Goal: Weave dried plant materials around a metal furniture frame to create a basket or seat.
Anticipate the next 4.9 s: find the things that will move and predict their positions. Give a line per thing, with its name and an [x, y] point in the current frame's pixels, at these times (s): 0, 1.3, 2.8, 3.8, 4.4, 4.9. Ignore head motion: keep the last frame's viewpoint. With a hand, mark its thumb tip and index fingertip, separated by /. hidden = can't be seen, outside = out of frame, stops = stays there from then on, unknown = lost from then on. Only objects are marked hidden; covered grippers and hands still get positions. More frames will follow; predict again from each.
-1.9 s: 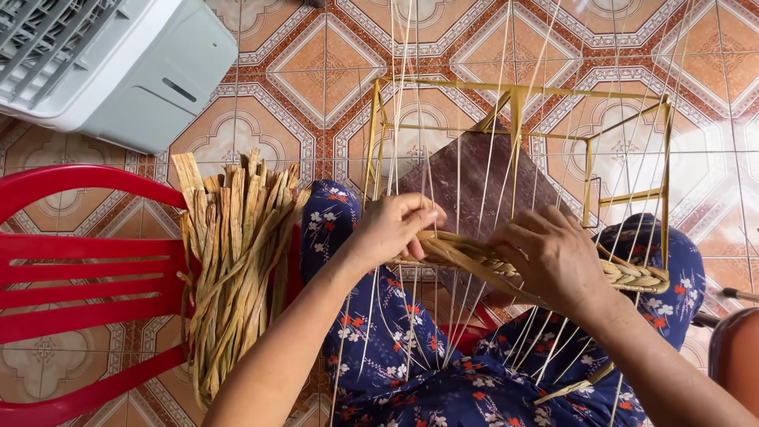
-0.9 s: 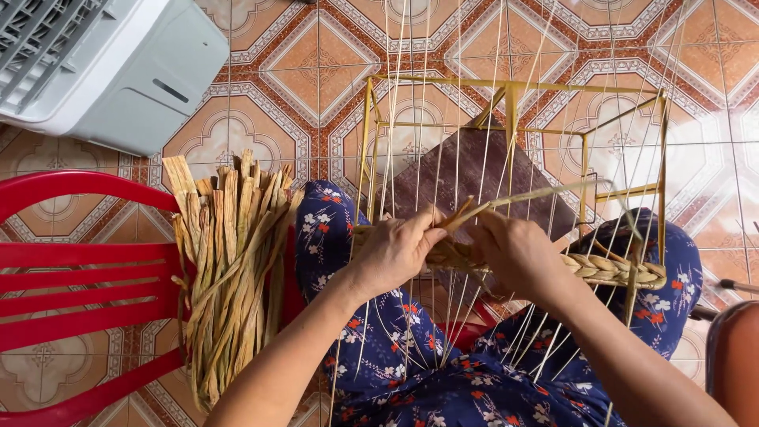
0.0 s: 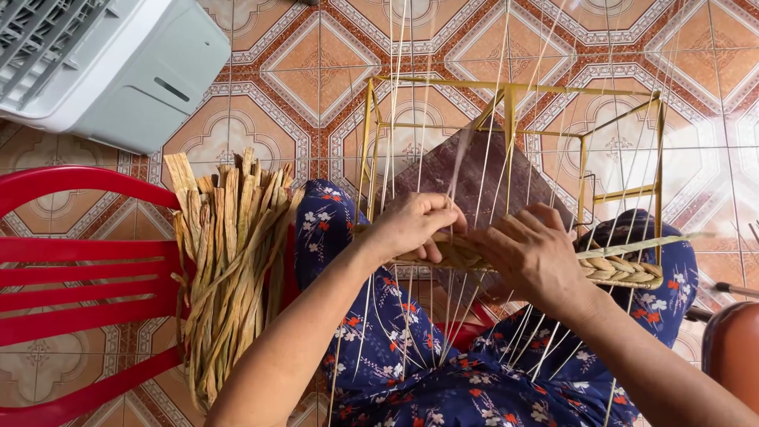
gold metal basket frame with woven band: [508, 193] [506, 196] [500, 188] [515, 189] [524, 183] [510, 201]
dried water hyacinth strand: [617, 249] [640, 270] [551, 321] [551, 321] [551, 321] hidden
dried water hyacinth strand: hidden hidden [283, 269] [548, 237] [695, 298] [719, 329]
left hand: [454, 218]/[462, 222] [467, 229]/[475, 225] [242, 251]/[242, 253] [478, 231]/[474, 217] [470, 257]/[462, 248] [471, 246]/[472, 239]
right hand: [480, 266]/[475, 233] [496, 246]/[500, 232] [332, 283]/[324, 233] [574, 250]/[567, 225] [476, 240]/[474, 226] [480, 269]/[476, 254]

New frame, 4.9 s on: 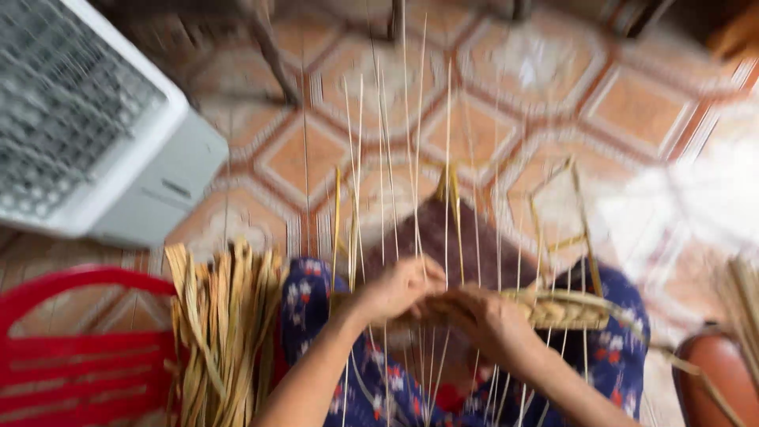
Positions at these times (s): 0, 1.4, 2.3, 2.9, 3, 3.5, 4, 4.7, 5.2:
gold metal basket frame with woven band: [463, 249] [454, 267] [458, 238] stops
dried water hyacinth strand: hidden [603, 328] [598, 307] [596, 313] [602, 308] [599, 313] hidden hidden hidden
dried water hyacinth strand: [664, 350] [480, 345] [502, 336] [625, 359] [653, 341] [497, 200] [444, 202] [611, 305] [632, 315]
left hand: [440, 292]/[441, 286] [452, 306]/[455, 301] [448, 286]/[447, 286] [444, 267]/[443, 258] [452, 284]/[454, 273] [453, 279]/[445, 275] [450, 281]/[458, 281] [447, 271]/[457, 259] [475, 278]/[472, 282]
right hand: [448, 314]/[444, 300] [489, 296]/[489, 270] [484, 306]/[492, 292] [464, 312]/[462, 290] [472, 301]/[467, 276] [456, 266]/[453, 260] [500, 250]/[486, 246] [542, 329]/[543, 306] [499, 300]/[487, 286]

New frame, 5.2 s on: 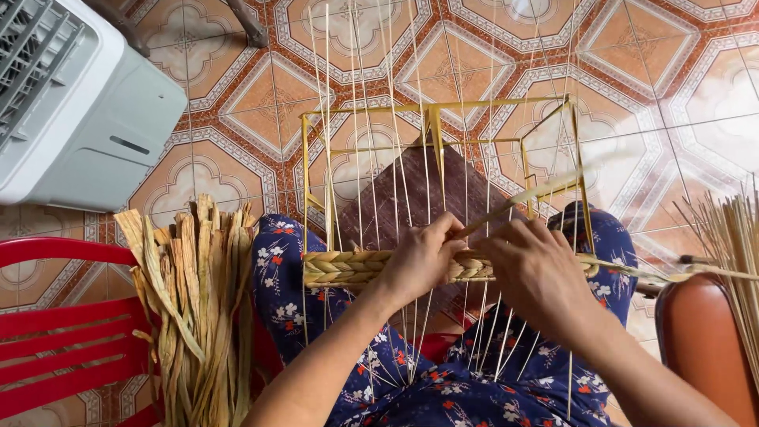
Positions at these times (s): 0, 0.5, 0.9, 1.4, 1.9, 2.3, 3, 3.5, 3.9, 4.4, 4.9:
dried water hyacinth strand: [629, 270] [503, 266] [510, 261] [524, 257] [656, 325] [551, 192] [512, 250] [535, 266] [628, 214] [590, 196] [527, 264]
left hand: [463, 240]/[460, 244] [457, 233]/[459, 235] [485, 246]/[475, 242] [468, 232]/[459, 228] [463, 233]/[459, 225] [476, 237]/[470, 245] [474, 244]/[480, 243] [463, 223]/[464, 218] [492, 244]/[488, 244] [488, 235]/[489, 233] [498, 230]/[501, 233]
right hand: [488, 262]/[475, 248] [518, 213]/[511, 199] [520, 241]/[525, 215] [531, 241]/[534, 226] [516, 274]/[522, 250] [504, 249]/[497, 236] [521, 243]/[518, 221] [531, 274]/[542, 263] [532, 250]/[525, 233] [551, 214]/[533, 219] [536, 258]/[540, 249]

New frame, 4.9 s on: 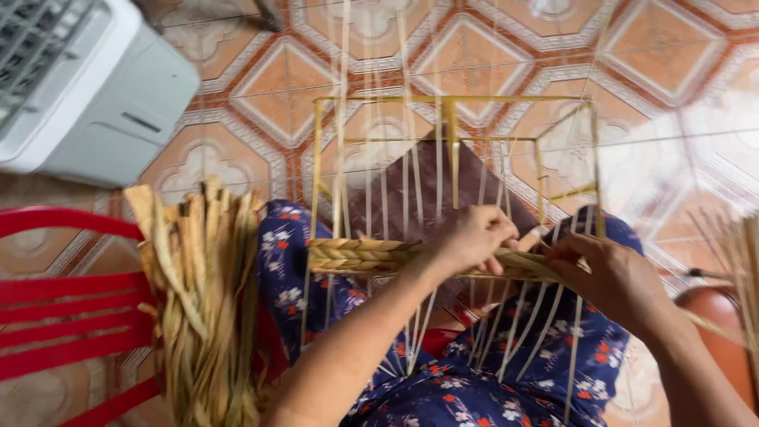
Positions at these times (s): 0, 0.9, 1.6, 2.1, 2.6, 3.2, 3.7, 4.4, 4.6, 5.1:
gold metal basket frame with woven band: [454, 190] [492, 171] [473, 190] [473, 190] [473, 190] [467, 191] stops
dried water hyacinth strand: [540, 267] [591, 246] [676, 301] [676, 301] [676, 301] [676, 301] [676, 301] hidden hidden hidden
dried water hyacinth strand: hidden [210, 249] [482, 247] [626, 291] [620, 304] [567, 313] [656, 325] [617, 229] [602, 190] [586, 276]
left hand: [513, 231]/[515, 234] [223, 264]/[216, 268] [451, 258]/[452, 242] [601, 299]/[608, 294] [535, 272]/[538, 262] [518, 249]/[514, 242] [521, 243]/[513, 239] [534, 247]/[535, 244] [527, 241]/[526, 241] [539, 234]/[540, 242]
right hand: [550, 261]/[554, 253] [606, 234]/[601, 224] [533, 246]/[525, 214] [704, 305]/[694, 267] outside/[752, 281] [548, 252]/[550, 245] [529, 261]/[546, 249] [558, 238]/[554, 232] [602, 218]/[588, 218] [596, 264]/[599, 251]

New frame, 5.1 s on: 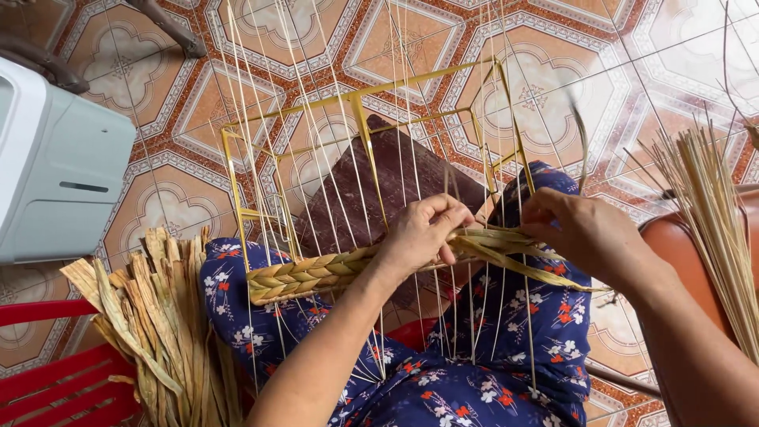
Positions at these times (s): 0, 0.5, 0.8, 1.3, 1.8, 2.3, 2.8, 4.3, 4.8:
dried water hyacinth strand: [522, 241] [512, 237] [653, 228] [549, 172] [549, 182] [538, 228] [534, 227] [540, 236] [582, 310]
left hand: [465, 212]/[471, 219] [477, 212]/[469, 209] [480, 229]/[479, 231] [470, 228]/[479, 227] [474, 220]/[475, 222] [467, 203]/[465, 205] [490, 216]/[490, 212] [469, 216]/[466, 198] [155, 350]/[140, 356]
right hand: [528, 227]/[529, 212] [508, 262]/[516, 243] [519, 246]/[504, 217] [545, 174]/[531, 177] [528, 213]/[517, 176] [534, 239]/[537, 226] [532, 247]/[535, 235] [569, 229]/[568, 225] unknown

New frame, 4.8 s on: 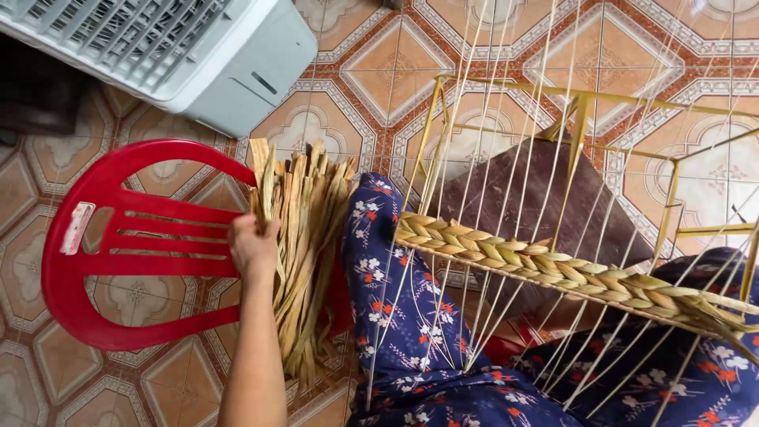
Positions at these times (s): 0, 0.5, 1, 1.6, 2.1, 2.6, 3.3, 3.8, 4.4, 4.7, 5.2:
gold metal basket frame with woven band: [569, 202] [569, 202] [569, 202] [555, 193] [540, 191] [535, 191] [539, 192] [544, 193] [539, 195] [538, 193] [530, 191]
dried water hyacinth strand: [263, 196] [331, 205] outside [731, 351] outside outside outside outside outside outside outside
left hand: [275, 222]/[261, 219] [325, 219]/[330, 215] [617, 318]/[624, 305] [674, 336]/[696, 324] [683, 294]/[681, 285] [675, 283]/[676, 274] [673, 275]/[667, 269] [700, 309]/[703, 301] [687, 301]/[680, 288] [688, 302]/[693, 291] [686, 302]/[685, 300]

